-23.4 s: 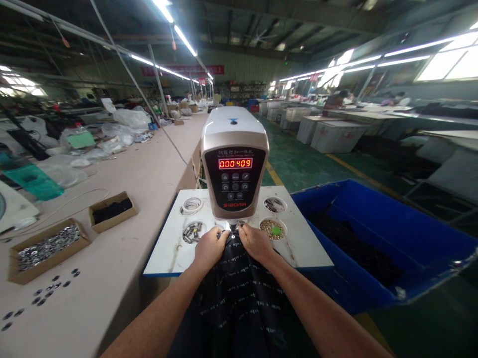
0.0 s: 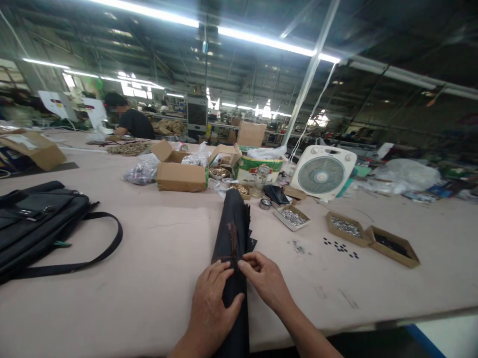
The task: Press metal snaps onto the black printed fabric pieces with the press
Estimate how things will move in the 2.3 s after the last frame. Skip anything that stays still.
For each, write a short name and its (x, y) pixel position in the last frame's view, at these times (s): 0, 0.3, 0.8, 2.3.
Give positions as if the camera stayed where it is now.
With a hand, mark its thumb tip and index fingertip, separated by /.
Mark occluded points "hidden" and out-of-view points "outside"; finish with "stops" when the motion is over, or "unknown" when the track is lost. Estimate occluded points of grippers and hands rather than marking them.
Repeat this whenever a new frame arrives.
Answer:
brown fabric tie strip: (233, 255) (238, 257) (239, 243) (183, 267)
left hand: (233, 291)/(233, 271) (239, 292)/(237, 274) (239, 293)/(238, 272) (212, 267)/(200, 257)
right hand: (241, 263)/(242, 261) (243, 266)/(242, 269) (242, 250)/(244, 252) (254, 281)/(251, 273)

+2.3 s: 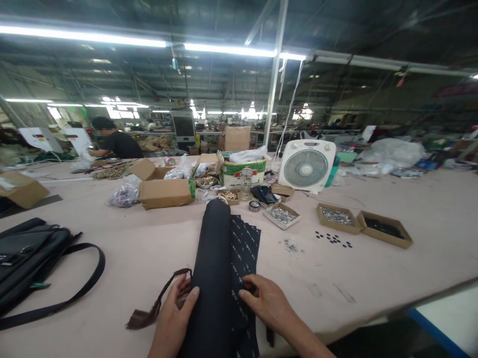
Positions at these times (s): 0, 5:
bundle of black printed fabric pieces: (220, 278) (222, 240)
brown fabric tie strip: (166, 288) (204, 184)
right hand: (242, 291)/(240, 282) (218, 190)/(218, 190)

